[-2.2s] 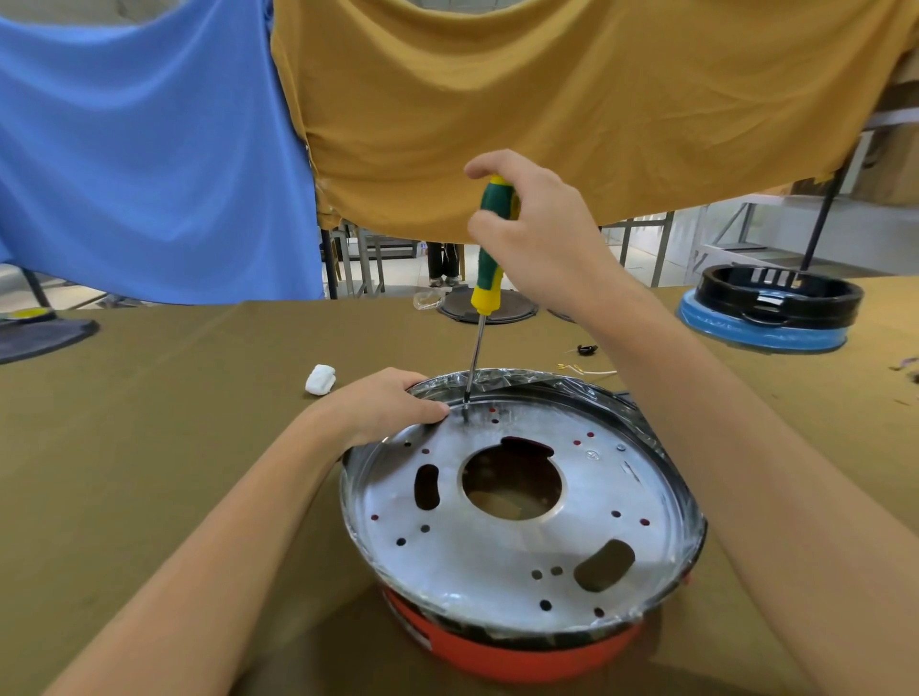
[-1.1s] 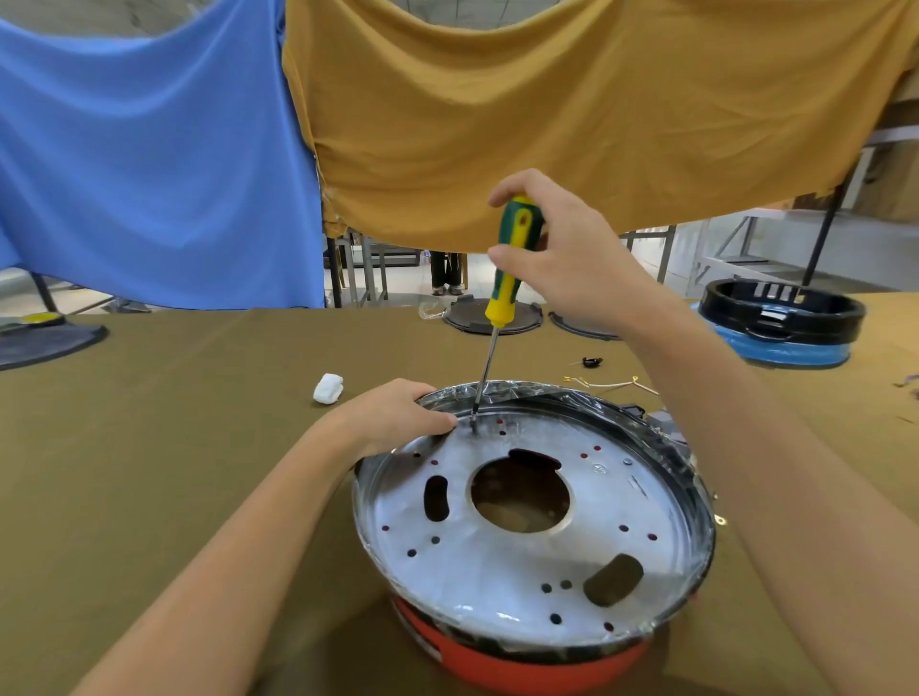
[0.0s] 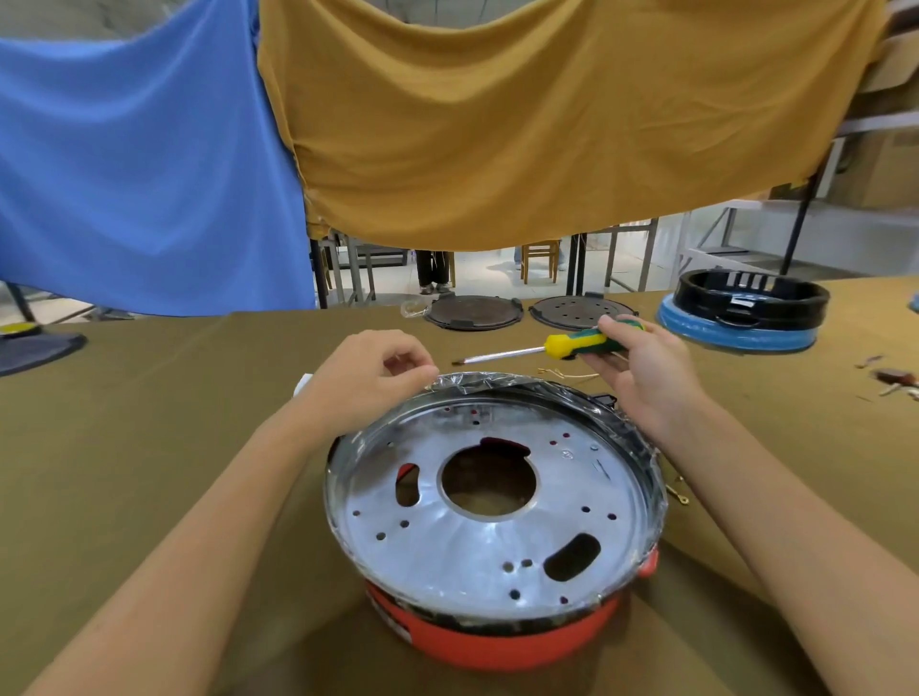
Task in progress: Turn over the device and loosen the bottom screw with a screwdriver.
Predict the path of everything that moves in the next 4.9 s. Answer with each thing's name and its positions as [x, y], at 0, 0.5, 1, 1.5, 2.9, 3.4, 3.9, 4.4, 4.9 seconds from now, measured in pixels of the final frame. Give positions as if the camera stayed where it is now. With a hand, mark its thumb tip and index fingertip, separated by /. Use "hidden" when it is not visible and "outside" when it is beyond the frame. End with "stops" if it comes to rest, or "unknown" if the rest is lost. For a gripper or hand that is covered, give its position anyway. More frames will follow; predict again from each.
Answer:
green and yellow screwdriver: [560, 346] [570, 303] [543, 318] [670, 310] [687, 389] [579, 370] [587, 353] [587, 367] [593, 364]
round perforated metal pan: [494, 499] [494, 499] [494, 499] [487, 493] [512, 494] [523, 524] [526, 532] [525, 532] [533, 531]
red plastic ring housing: [497, 646] [497, 646] [497, 646] [497, 646] [519, 671] outside stops
small screw: [457, 363] [493, 361] [535, 358] [584, 355] hidden hidden hidden hidden hidden
left hand: [437, 370]/[433, 379] [437, 341]/[442, 352] [486, 360]/[483, 396] [421, 397]/[426, 396] [374, 456]/[403, 444] [461, 399]/[473, 387] [425, 438]/[464, 419] stops
right hand: [600, 321]/[609, 318] [599, 309]/[591, 310] [481, 383]/[517, 352] [603, 341]/[633, 326] [642, 447]/[661, 437] [584, 385]/[578, 356] [603, 309]/[629, 317] [599, 318]/[623, 323] [606, 311]/[631, 318]

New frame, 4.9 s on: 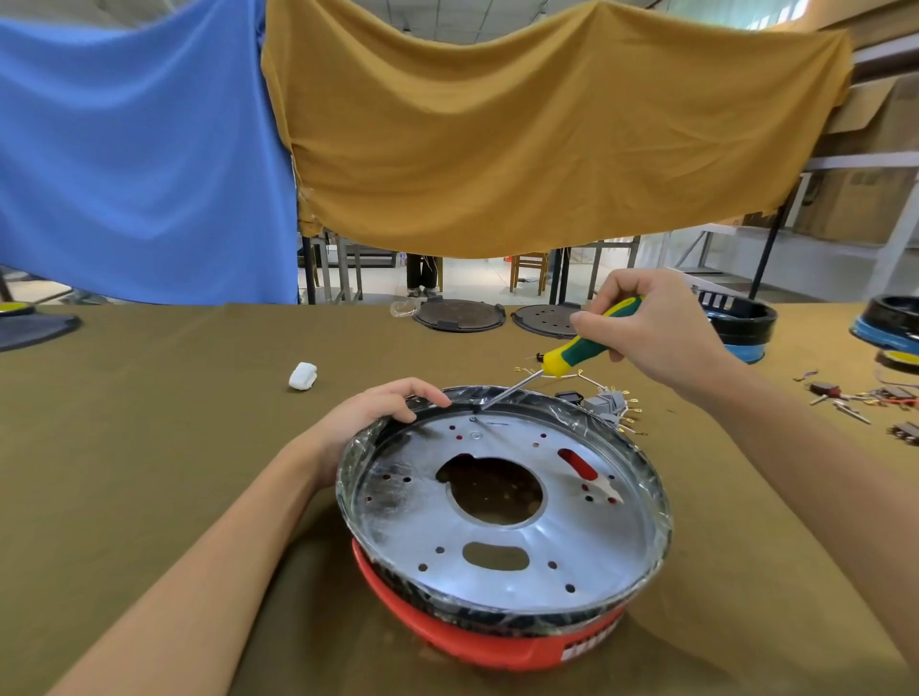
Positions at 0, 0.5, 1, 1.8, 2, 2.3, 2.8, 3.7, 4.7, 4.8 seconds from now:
green and yellow screwdriver: [559, 360] [550, 349] [540, 348] [537, 342] [509, 326] [482, 318] [489, 316] [477, 317] [480, 316] [473, 317]
right hand: [571, 316]/[592, 322] [556, 308]/[578, 309] [546, 305]/[567, 305] [539, 303]/[559, 300] [494, 291]/[511, 280] [440, 296]/[472, 269] [477, 285]/[469, 261] [456, 263]/[446, 256] [473, 265]/[444, 246] [465, 272]/[445, 250]

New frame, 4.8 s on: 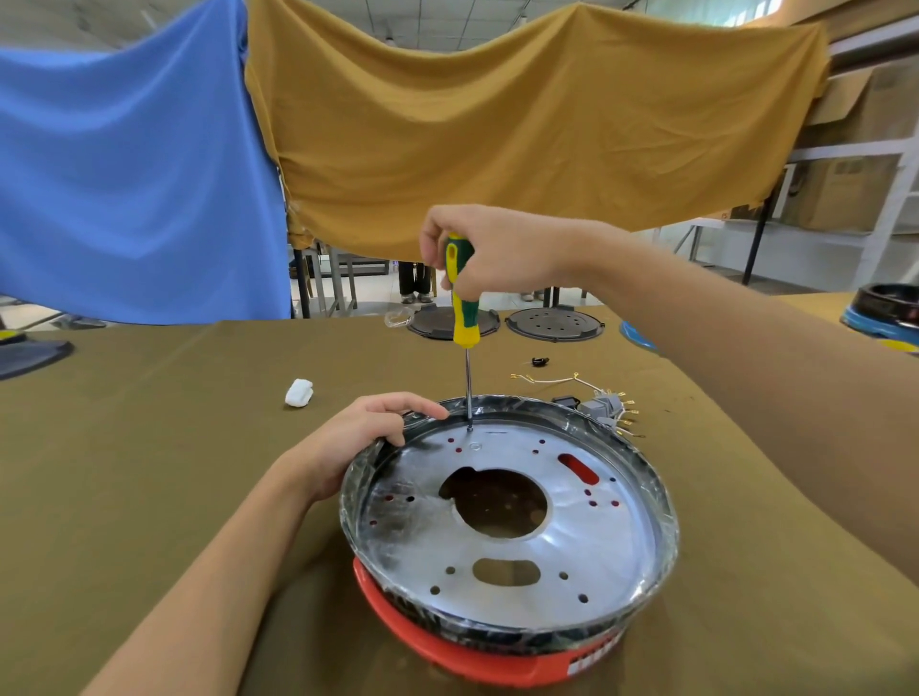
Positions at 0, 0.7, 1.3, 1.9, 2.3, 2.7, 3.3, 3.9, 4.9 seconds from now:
green and yellow screwdriver: [465, 330] [482, 329] [472, 324] [480, 325] [482, 325] [480, 322] [485, 327] stops
left hand: [396, 442]/[443, 426] [398, 443]/[444, 423] [398, 444]/[444, 422] [395, 439]/[445, 422] [398, 440]/[445, 424] [401, 441]/[445, 425] [441, 420]/[452, 415] [473, 429]/[470, 423] [470, 425]/[453, 415]
right hand: [455, 286]/[434, 265] [444, 271]/[474, 266] [453, 287]/[445, 252] [462, 272]/[457, 254] [473, 272]/[454, 243] [475, 272]/[455, 244] [442, 265]/[471, 256] [470, 277]/[457, 251] [477, 274]/[480, 226]

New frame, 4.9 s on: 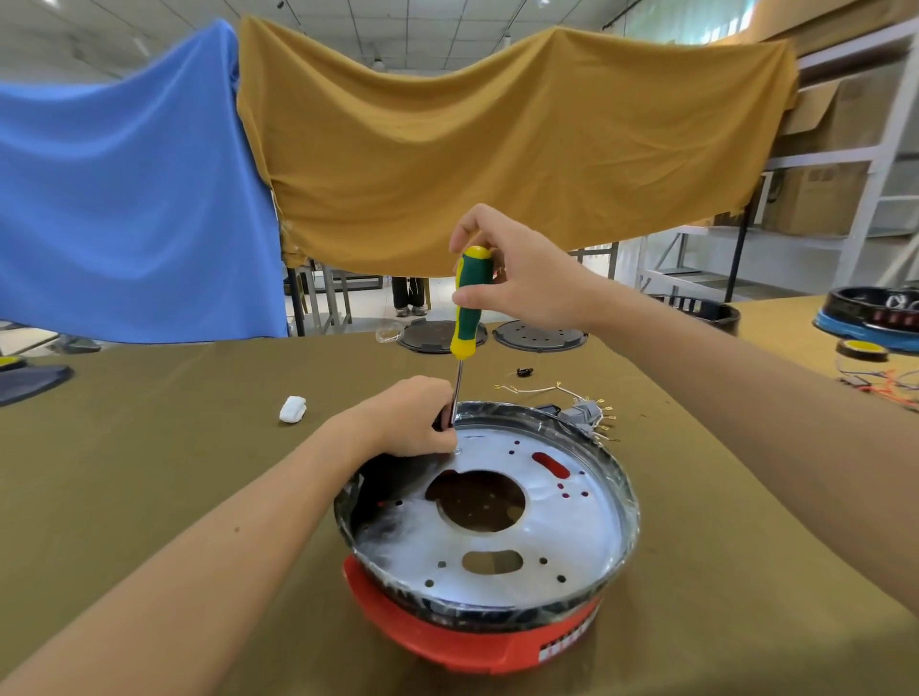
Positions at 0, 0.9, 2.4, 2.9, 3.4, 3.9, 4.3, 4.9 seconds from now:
green and yellow screwdriver: [464, 340] [472, 335] [536, 359] [548, 364] [649, 453] [698, 447] [651, 441] [632, 368]
round perforated metal pan: [485, 515] [485, 515] [485, 515] [485, 515] [474, 507] [469, 505] [448, 475] [320, 383]
red plastic ring housing: [472, 649] [472, 649] [472, 649] [472, 649] [472, 649] [472, 649] [472, 649] [503, 408]
left hand: [454, 435]/[438, 425] [461, 427]/[458, 426] [467, 379]/[481, 406] [493, 391]/[494, 432] [384, 468]/[391, 472] [385, 463]/[389, 473] [364, 431]/[363, 441] [244, 444]/[256, 427]
right hand: [452, 295]/[453, 252] [483, 304]/[459, 263] [522, 388]/[511, 374] [515, 384]/[516, 390] [639, 475]/[639, 479] [668, 457]/[669, 462] [611, 453]/[617, 462] [603, 399]/[609, 392]

